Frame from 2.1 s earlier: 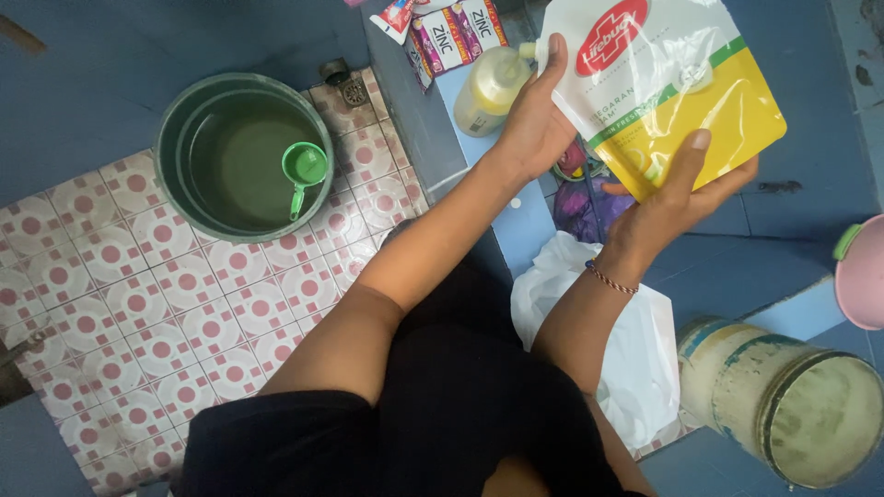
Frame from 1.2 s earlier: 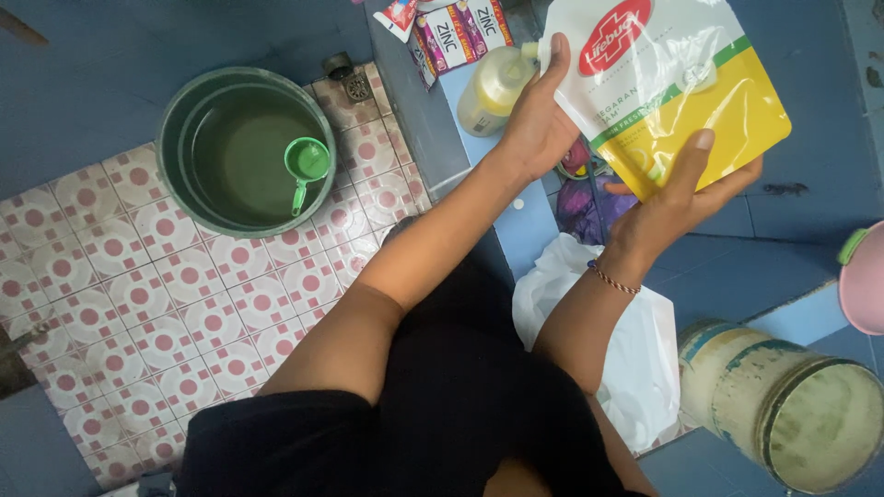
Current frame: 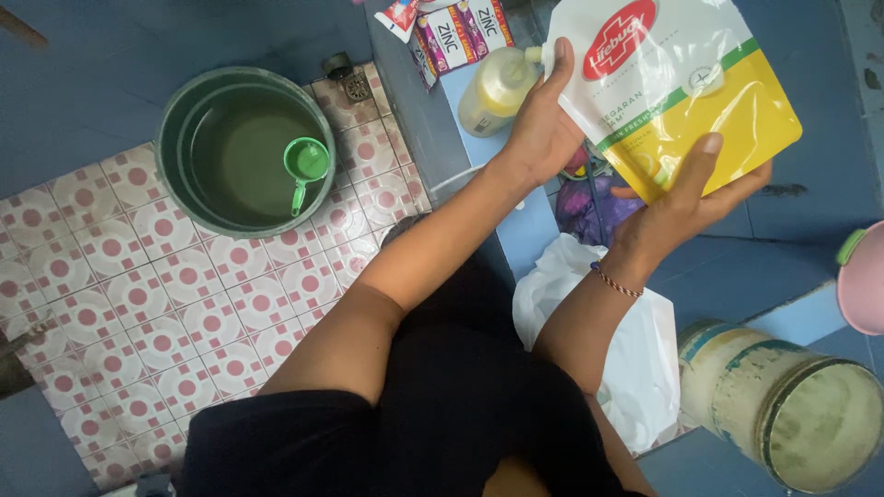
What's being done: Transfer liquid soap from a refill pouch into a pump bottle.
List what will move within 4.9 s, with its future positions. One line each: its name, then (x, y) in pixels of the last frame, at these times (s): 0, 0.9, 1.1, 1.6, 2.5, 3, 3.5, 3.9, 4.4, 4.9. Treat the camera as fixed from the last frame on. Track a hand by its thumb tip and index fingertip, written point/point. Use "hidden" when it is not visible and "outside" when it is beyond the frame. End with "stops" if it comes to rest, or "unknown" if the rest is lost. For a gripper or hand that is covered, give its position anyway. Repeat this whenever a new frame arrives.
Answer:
right hand: (720, 139)/(766, 132) (718, 142)/(762, 133) (718, 140)/(764, 133) (715, 142)/(760, 134) (716, 143)/(760, 135) (717, 144)/(762, 135) (716, 144)/(759, 135) (715, 143)/(759, 134) (716, 146)/(756, 135) (713, 146)/(748, 136)

